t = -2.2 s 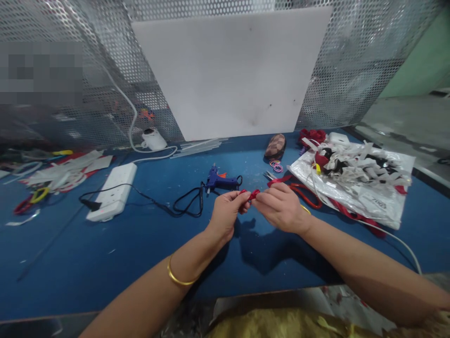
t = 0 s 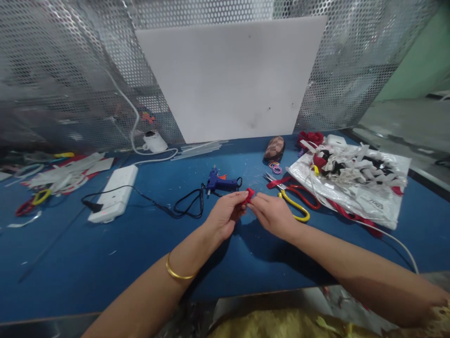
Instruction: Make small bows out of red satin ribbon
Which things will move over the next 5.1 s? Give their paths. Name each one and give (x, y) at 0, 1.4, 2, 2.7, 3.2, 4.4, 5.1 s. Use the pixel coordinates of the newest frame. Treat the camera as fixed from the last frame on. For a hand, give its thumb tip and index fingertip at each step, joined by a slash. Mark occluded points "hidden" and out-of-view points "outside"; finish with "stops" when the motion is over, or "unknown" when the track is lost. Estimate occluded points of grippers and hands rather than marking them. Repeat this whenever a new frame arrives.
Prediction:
small red satin ribbon bow: (249, 195) (252, 197) (252, 202) (255, 196) (256, 196) (260, 194) (256, 192)
left hand: (251, 195)/(249, 196) (251, 193)/(249, 193) (254, 192)/(251, 193) (259, 199)/(257, 201) (256, 197)/(256, 199) (255, 196)/(255, 197) (255, 194)/(253, 196)
right hand: (251, 208)/(251, 212) (257, 193)/(260, 199) (252, 198)/(254, 200) (260, 190)/(258, 193) (260, 190)/(258, 191) (261, 188)/(261, 190) (256, 193)/(258, 196)

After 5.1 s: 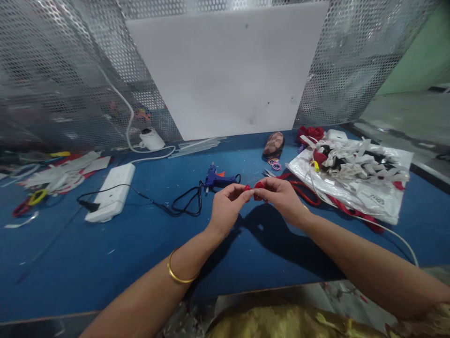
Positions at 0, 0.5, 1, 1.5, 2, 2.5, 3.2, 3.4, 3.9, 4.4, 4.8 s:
small red satin ribbon bow: (255, 190) (251, 193) (253, 192) (253, 197) (254, 192) (252, 192) (250, 200) (251, 198) (253, 197) (250, 192) (250, 193)
right hand: (254, 190)/(256, 194) (253, 191)/(256, 196) (258, 187)/(257, 189) (256, 189)/(256, 193) (259, 179)/(251, 191) (257, 181)/(250, 193) (249, 191)/(249, 202) (254, 190)/(252, 195) stops

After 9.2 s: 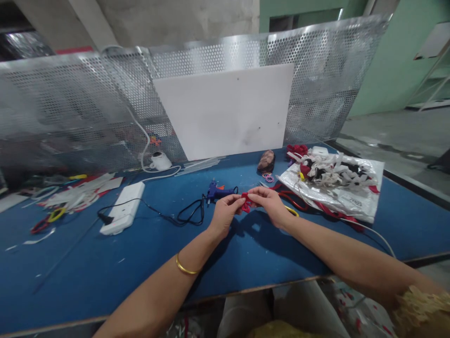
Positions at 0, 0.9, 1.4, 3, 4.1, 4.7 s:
small red satin ribbon bow: (245, 203) (244, 204) (247, 206) (257, 212) (257, 213) (245, 201)
smartphone with lit screen: hidden hidden (425, 218) (372, 209) (242, 138) (239, 141)
left hand: (248, 199)/(247, 200) (243, 197)/(243, 198) (245, 200)/(246, 203) (257, 210)/(254, 214) (254, 211)/(254, 215) (244, 201)/(246, 205)
right hand: (249, 195)/(249, 196) (246, 204)/(250, 206) (245, 205)/(248, 212) (354, 203)/(381, 200) (235, 140)/(252, 132) (234, 144)/(252, 136)

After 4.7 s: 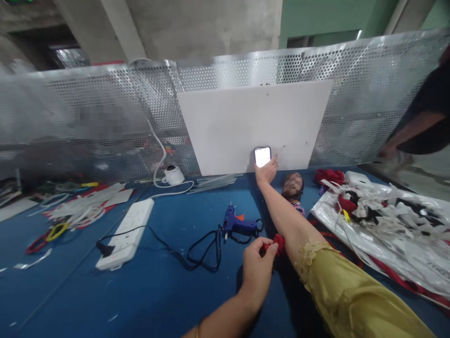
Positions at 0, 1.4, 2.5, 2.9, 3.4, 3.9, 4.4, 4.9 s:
small red satin ribbon bow: (277, 244) (275, 241) (294, 246) (295, 256) (294, 254) (287, 255) (288, 255) (293, 248)
left hand: (276, 245)/(277, 250) (275, 244)/(277, 251) (296, 247)/(292, 251) (297, 255)/(294, 259) (292, 250)/(291, 258) (287, 249)/(286, 254) (290, 250)/(289, 257) (288, 247)/(287, 247)
right hand: (256, 163)/(278, 156) (253, 162)/(273, 155) (295, 244)/(292, 242) (294, 247)/(295, 252) (295, 249)/(296, 252) (294, 259)/(298, 265) (294, 264)/(298, 273) (297, 244)/(299, 255)

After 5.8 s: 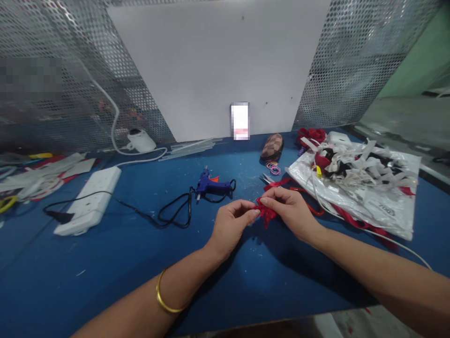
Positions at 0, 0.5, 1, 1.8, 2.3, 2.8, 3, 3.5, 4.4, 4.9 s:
small red satin ribbon bow: (264, 209) (264, 209) (257, 210) (257, 203) (258, 203) (254, 205) (254, 204) (257, 206) stops
left hand: (261, 211)/(258, 211) (260, 207)/(261, 216) (255, 202)/(257, 213) (255, 204)/(255, 210) (256, 203)/(254, 205) (257, 210)/(256, 210) (258, 211)/(256, 212) (262, 213)/(258, 217) (257, 208)/(255, 209) (260, 208)/(257, 210)
right hand: (261, 199)/(262, 206) (261, 199)/(261, 204) (260, 200)/(263, 206) (259, 207)/(261, 210) (260, 200)/(267, 210) (256, 210)/(259, 209) (260, 210)/(259, 207) (267, 209)/(263, 208) (256, 216)/(257, 204) (255, 216)/(255, 203)

